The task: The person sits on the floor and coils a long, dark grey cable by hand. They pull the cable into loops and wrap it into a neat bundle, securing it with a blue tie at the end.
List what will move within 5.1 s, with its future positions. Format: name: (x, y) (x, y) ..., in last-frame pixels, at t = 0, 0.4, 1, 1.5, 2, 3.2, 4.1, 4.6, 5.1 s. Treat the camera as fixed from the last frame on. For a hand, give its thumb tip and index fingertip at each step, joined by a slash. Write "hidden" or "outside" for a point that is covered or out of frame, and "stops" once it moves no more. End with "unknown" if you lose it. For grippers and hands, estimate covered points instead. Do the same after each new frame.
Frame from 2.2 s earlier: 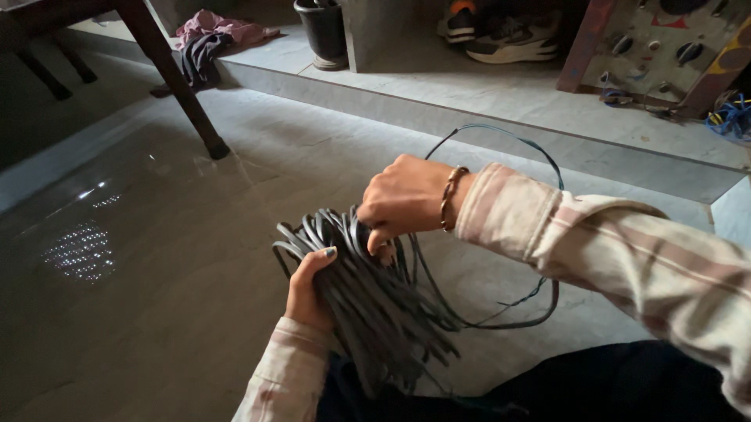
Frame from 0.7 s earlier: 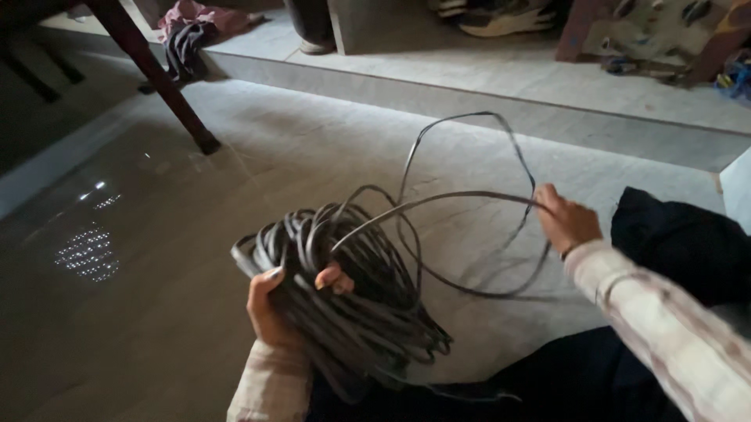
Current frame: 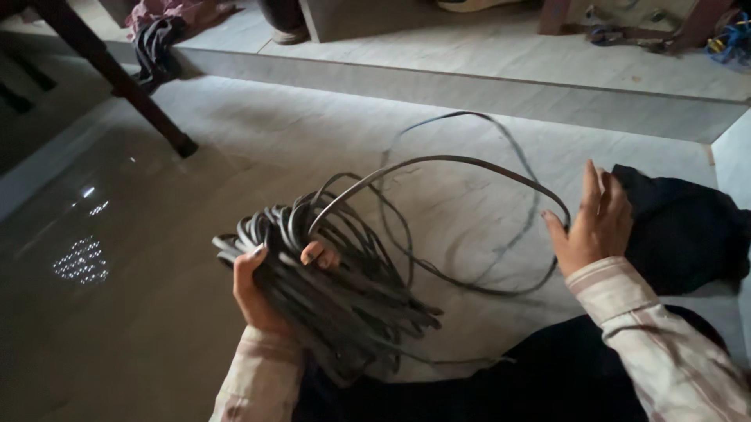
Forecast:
dark grey coiled cable: (331, 287) (324, 282) (330, 279) (333, 278) (335, 271) (328, 251) (322, 255) (316, 248) (318, 255)
left hand: (257, 251)/(305, 245) (255, 238)/(291, 224) (251, 241)/(305, 234) (261, 237)/(307, 225) (253, 223)/(284, 212) (245, 198)/(278, 193) (235, 197)/(280, 194) (218, 194)/(267, 190) (227, 203)/(265, 201)
right hand: (545, 216)/(591, 163) (465, 259)/(446, 236) (441, 235)/(441, 227) (538, 233)/(535, 237) (482, 290)/(468, 276) (542, 213)/(554, 220) (649, 177)/(633, 190) (669, 231)/(672, 234) (589, 251)/(582, 244)

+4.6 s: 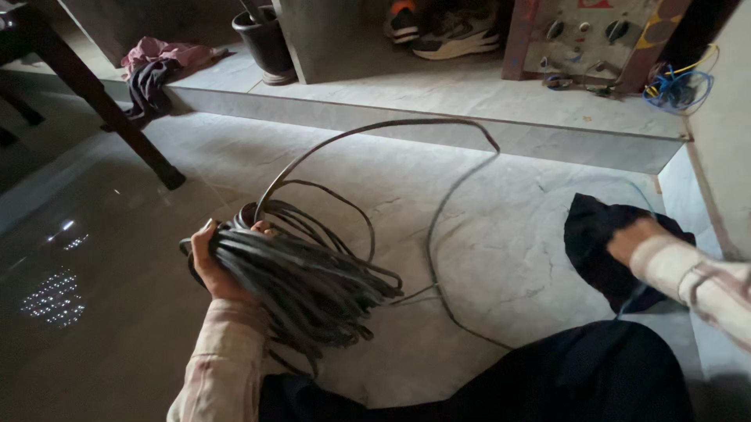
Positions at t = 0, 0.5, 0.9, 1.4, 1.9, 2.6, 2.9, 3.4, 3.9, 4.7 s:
dark grey coiled cable: (299, 275) (300, 280) (299, 288) (260, 294) (259, 293) (284, 283) (293, 287) (299, 298) (300, 308) (301, 298)
left hand: (206, 225)/(252, 221) (214, 233)/(250, 231) (211, 246)/(245, 242) (148, 283)/(172, 279) (144, 274)/(189, 268) (189, 258)/(226, 243) (226, 244)/(269, 231) (264, 253)/(307, 246) (275, 266)/(315, 260) (232, 270)/(263, 258)
right hand: (627, 250)/(630, 254) (560, 272)/(553, 266) (479, 226)/(470, 207) (573, 192)/(568, 182) (636, 142)/(632, 126) (546, 204)/(520, 194) (511, 245)/(498, 240) (381, 268)/(395, 253) (304, 263)/(302, 243) (464, 197)/(470, 189)

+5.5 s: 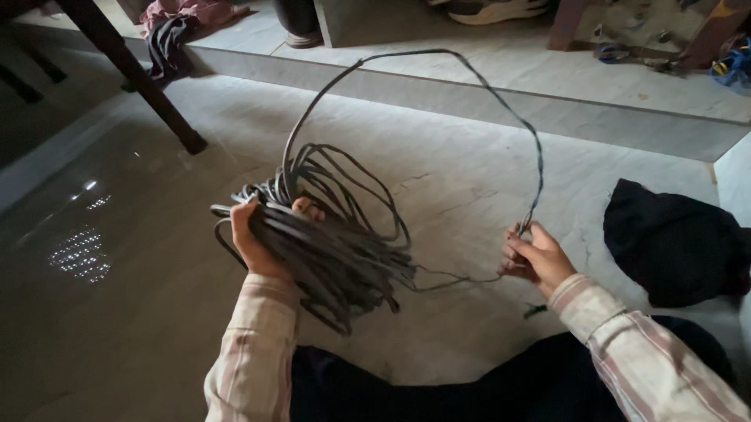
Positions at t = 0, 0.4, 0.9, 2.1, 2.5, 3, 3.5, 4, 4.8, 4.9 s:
dark grey coiled cable: (323, 244) (325, 239) (343, 244) (319, 254) (324, 255) (319, 258) (318, 261) (317, 265) (331, 260) (337, 259)
left hand: (248, 200)/(298, 195) (250, 197)/(299, 186) (259, 205)/(287, 203) (223, 230)/(260, 215) (245, 220)/(297, 207) (246, 220)/(299, 205) (245, 223)/(290, 209) (252, 225)/(303, 212) (259, 229)/(267, 225) (268, 229)/(277, 227)
right hand: (512, 239)/(513, 233) (487, 269)/(483, 260) (551, 212)/(543, 207) (554, 268)/(560, 245) (555, 251)/(541, 176) (542, 172)/(590, 121) (427, 143)/(419, 112) (399, 132)/(397, 101) (457, 221)/(460, 214) (455, 219)/(464, 222)

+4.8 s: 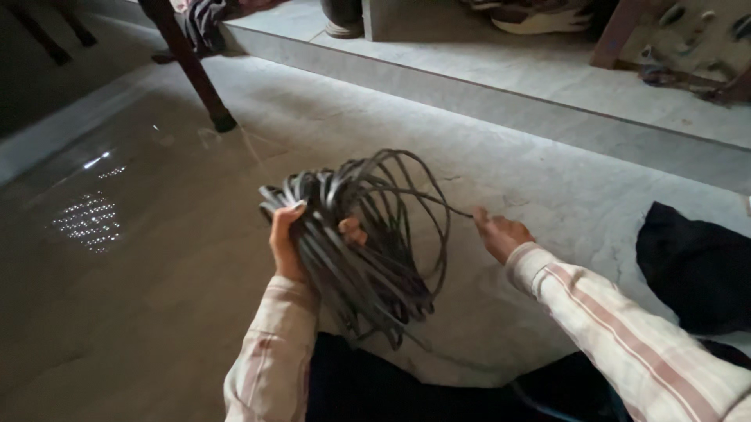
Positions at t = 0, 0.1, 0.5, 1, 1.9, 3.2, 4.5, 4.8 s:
left hand: (289, 210)/(297, 207) (298, 211)/(307, 210) (271, 205)/(310, 198) (287, 202)/(321, 201) (277, 208)/(304, 204) (302, 204)/(337, 201) (307, 201)/(349, 199) (306, 208)/(346, 201)
right hand: (481, 222)/(484, 215) (478, 220)/(486, 224) (559, 276)/(524, 222) (576, 273)/(547, 269) (613, 263)/(605, 225) (479, 287)/(454, 286) (442, 224)/(430, 216) (379, 240)/(374, 234)

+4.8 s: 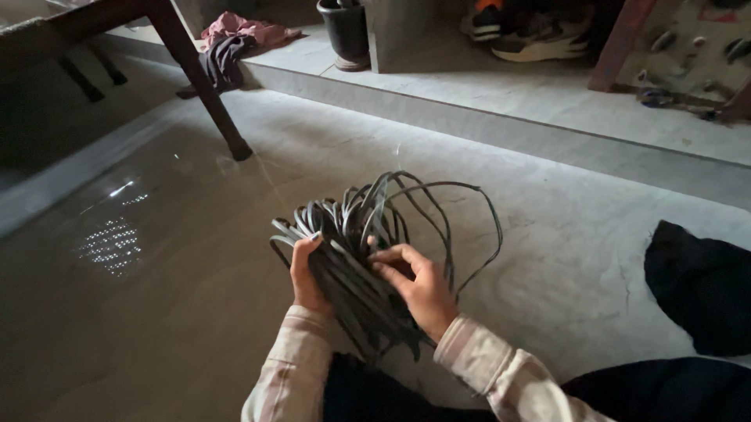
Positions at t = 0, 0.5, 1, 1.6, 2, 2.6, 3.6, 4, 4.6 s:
dark grey coiled cable: (358, 270) (366, 276) (364, 279) (364, 286) (363, 278) stops
left hand: (313, 237)/(351, 229) (324, 237)/(353, 239) (333, 238)/(370, 243) (335, 241)/(366, 243) (325, 235)/(360, 233) (322, 236)/(362, 235) (343, 243)/(370, 252) (342, 236)/(366, 245) (345, 237)/(358, 231)
right hand: (383, 267)/(378, 261) (392, 269)/(390, 267) (395, 225)/(390, 220) (351, 245)/(367, 242) (415, 190)/(394, 194) (471, 254)/(461, 255) (388, 269)/(378, 274) (379, 240)/(363, 273) (357, 276)/(366, 266)

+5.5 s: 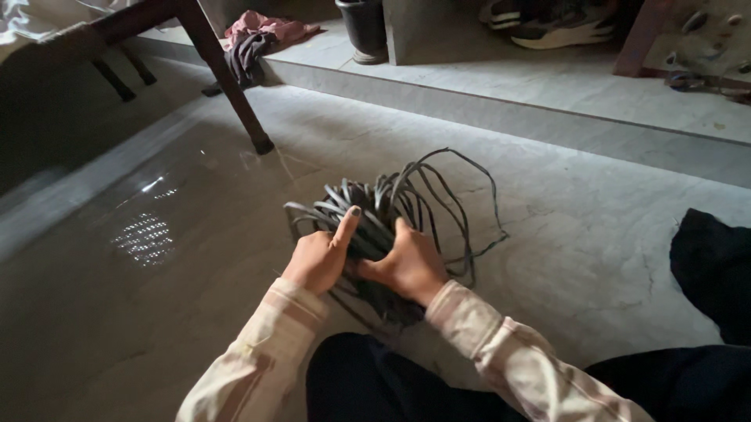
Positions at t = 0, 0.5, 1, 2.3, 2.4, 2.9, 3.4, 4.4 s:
dark grey coiled cable: (373, 244) (374, 238) (373, 235) (386, 209) (385, 210) (405, 230) (393, 221) (393, 218)
left hand: (346, 235)/(351, 218) (330, 263)/(333, 259) (205, 259)/(211, 266) (575, 188)/(599, 178) (566, 182)/(592, 153) (409, 208)/(419, 187) (363, 236)/(363, 231) (393, 203)/(403, 203)
right hand: (357, 268)/(391, 237) (365, 258)/(396, 219) (369, 253)/(400, 221) (370, 264)/(388, 237) (369, 258)/(390, 235) (379, 237)/(395, 224) (383, 236)/(410, 234) (408, 226)/(420, 199)

